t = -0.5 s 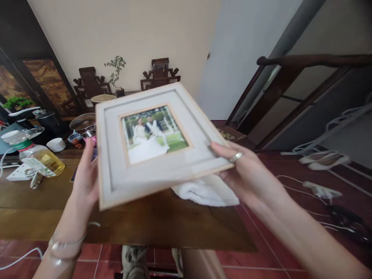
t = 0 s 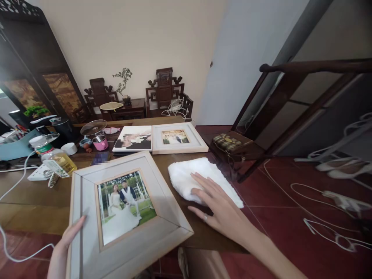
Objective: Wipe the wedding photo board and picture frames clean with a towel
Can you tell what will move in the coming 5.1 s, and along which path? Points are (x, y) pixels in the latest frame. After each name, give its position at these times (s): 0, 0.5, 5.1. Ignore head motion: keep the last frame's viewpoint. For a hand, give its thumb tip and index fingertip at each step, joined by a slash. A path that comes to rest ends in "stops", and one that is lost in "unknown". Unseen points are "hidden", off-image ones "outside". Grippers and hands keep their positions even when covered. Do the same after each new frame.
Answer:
white towel: (201, 180) (199, 168) (192, 174)
right hand: (195, 203)/(192, 196) (207, 188)/(199, 186) (201, 194)/(181, 179)

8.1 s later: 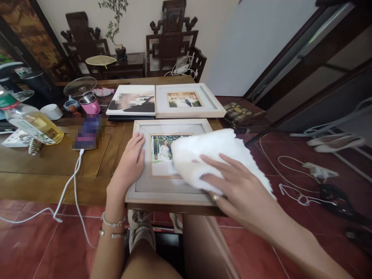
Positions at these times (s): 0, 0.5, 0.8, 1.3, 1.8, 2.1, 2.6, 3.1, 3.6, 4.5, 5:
white towel: (216, 160) (205, 121) (214, 152) (205, 123) (212, 181) (211, 133) (214, 159) (205, 121) (210, 195) (207, 178) (205, 126)
right hand: (217, 185)/(197, 178) (196, 135)/(190, 131) (217, 177)/(195, 168) (200, 142)/(190, 138) (221, 211)/(193, 204) (203, 151)/(194, 145) (207, 185)/(194, 184) (194, 136)/(188, 131) (221, 223)/(197, 227) (212, 206)/(192, 209) (197, 146)/(189, 141)

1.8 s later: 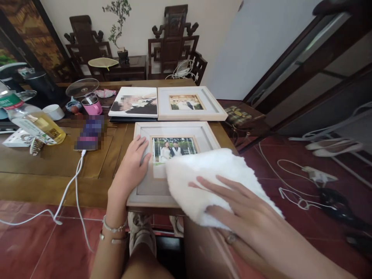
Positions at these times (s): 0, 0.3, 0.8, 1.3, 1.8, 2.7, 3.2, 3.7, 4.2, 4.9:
white towel: (216, 184) (214, 136) (218, 162) (208, 124) (214, 199) (212, 181) (208, 130) (208, 192) (207, 124) (213, 152)
left hand: (149, 154)/(151, 141) (149, 155)/(152, 143) (148, 156)/(152, 143) (148, 158)/(152, 145) (142, 155)/(152, 144) (141, 156)/(152, 145) unknown
right hand: (226, 215)/(198, 207) (207, 154)/(197, 147) (211, 188)/(197, 187) (197, 139)/(191, 133) (227, 227)/(202, 231) (217, 210)/(196, 212) (200, 149)/(192, 144) (221, 219)/(196, 223) (198, 141)/(192, 137) (204, 172)/(194, 168)

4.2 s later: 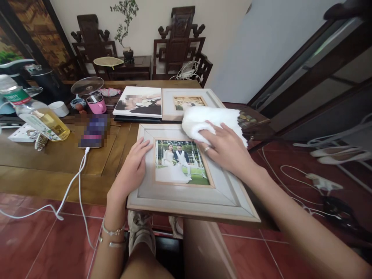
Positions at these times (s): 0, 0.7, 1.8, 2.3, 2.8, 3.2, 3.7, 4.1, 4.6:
white towel: (213, 126) (219, 154) (214, 133) (219, 185) (213, 131) (216, 166) (212, 142) (208, 156) (219, 147)
right hand: (203, 143)/(197, 138) (208, 174)/(198, 169) (202, 148)/(194, 144) (224, 215)/(197, 210) (196, 146)/(190, 137) (202, 183)/(190, 178) (194, 156)/(187, 149) (200, 176)/(187, 172) (207, 167)/(195, 158)

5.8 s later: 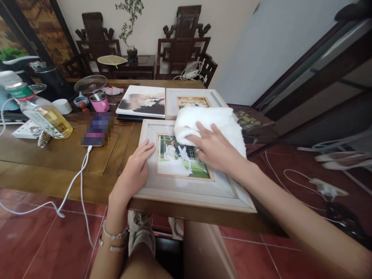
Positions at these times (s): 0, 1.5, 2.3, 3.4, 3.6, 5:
white towel: (210, 128) (199, 184) (204, 183) (215, 173) (248, 175) (237, 109)
left hand: (145, 158)/(160, 148) (147, 158)/(159, 147) (147, 157)/(156, 145) (151, 156)/(155, 143) (146, 159)/(156, 145) (146, 162)/(164, 159)
right hand: (202, 148)/(184, 139) (213, 223)/(170, 208) (210, 213)/(173, 207) (206, 201)/(190, 200) (252, 205)/(228, 206) (234, 140)/(215, 135)

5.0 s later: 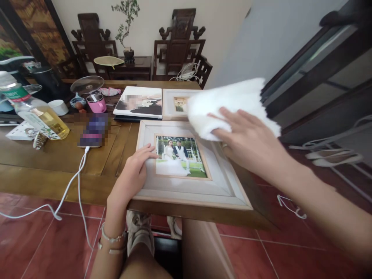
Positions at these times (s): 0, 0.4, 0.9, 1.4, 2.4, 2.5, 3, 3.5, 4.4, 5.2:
white towel: (231, 110) (224, 153) (219, 136) (236, 192) (226, 201) (221, 196) (209, 135) (209, 195) (201, 191) (204, 164)
right hand: (228, 140)/(210, 135) (232, 177)/(205, 169) (224, 162)/(205, 153) (253, 229)/(211, 207) (248, 242)/(199, 221) (239, 236)/(192, 214) (203, 156)/(183, 146) (219, 225)/(181, 219) (224, 224)/(176, 217) (210, 192)/(177, 184)

